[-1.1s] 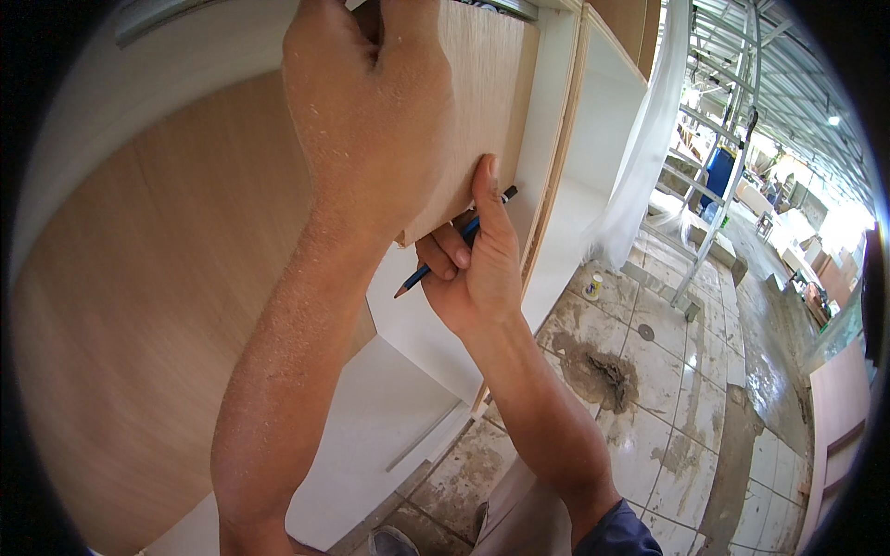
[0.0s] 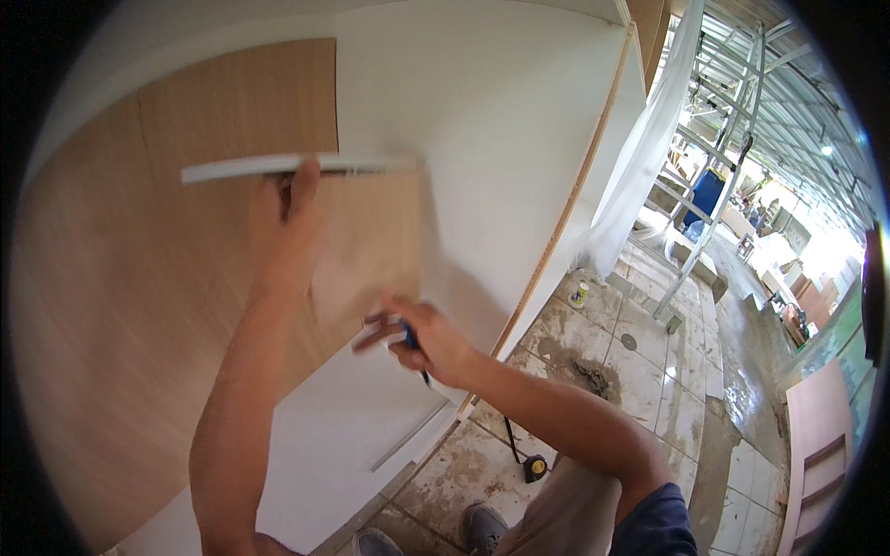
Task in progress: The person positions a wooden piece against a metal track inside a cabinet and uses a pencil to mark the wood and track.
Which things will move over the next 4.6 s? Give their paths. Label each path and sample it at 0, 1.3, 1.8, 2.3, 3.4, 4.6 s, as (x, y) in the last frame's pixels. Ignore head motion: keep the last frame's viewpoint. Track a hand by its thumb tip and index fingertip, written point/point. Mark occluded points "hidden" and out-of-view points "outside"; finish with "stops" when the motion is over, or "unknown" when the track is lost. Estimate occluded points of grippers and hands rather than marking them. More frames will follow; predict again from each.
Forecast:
wooden panel with metal track: (359, 234) (290, 453) (284, 462) (277, 459) (280, 420) hidden
blue pencil: (414, 347) (444, 377) (452, 380) (539, 406) hidden (703, 64)
black and yellow tape measure: (534, 468) (534, 468) (534, 468) (534, 468) (541, 351) (533, 16)
left hand: (313, 163)/(308, 170) (315, 427)/(309, 421) (291, 434)/(293, 426) (300, 424)/(300, 418) (530, 373)/(543, 315) (562, 14)/(517, 10)
right hand: (381, 301)/(378, 332) (427, 399)/(446, 394) (440, 399)/(457, 388) (530, 424)/(537, 418) (544, 350)/(532, 325) (634, 44)/(644, 31)

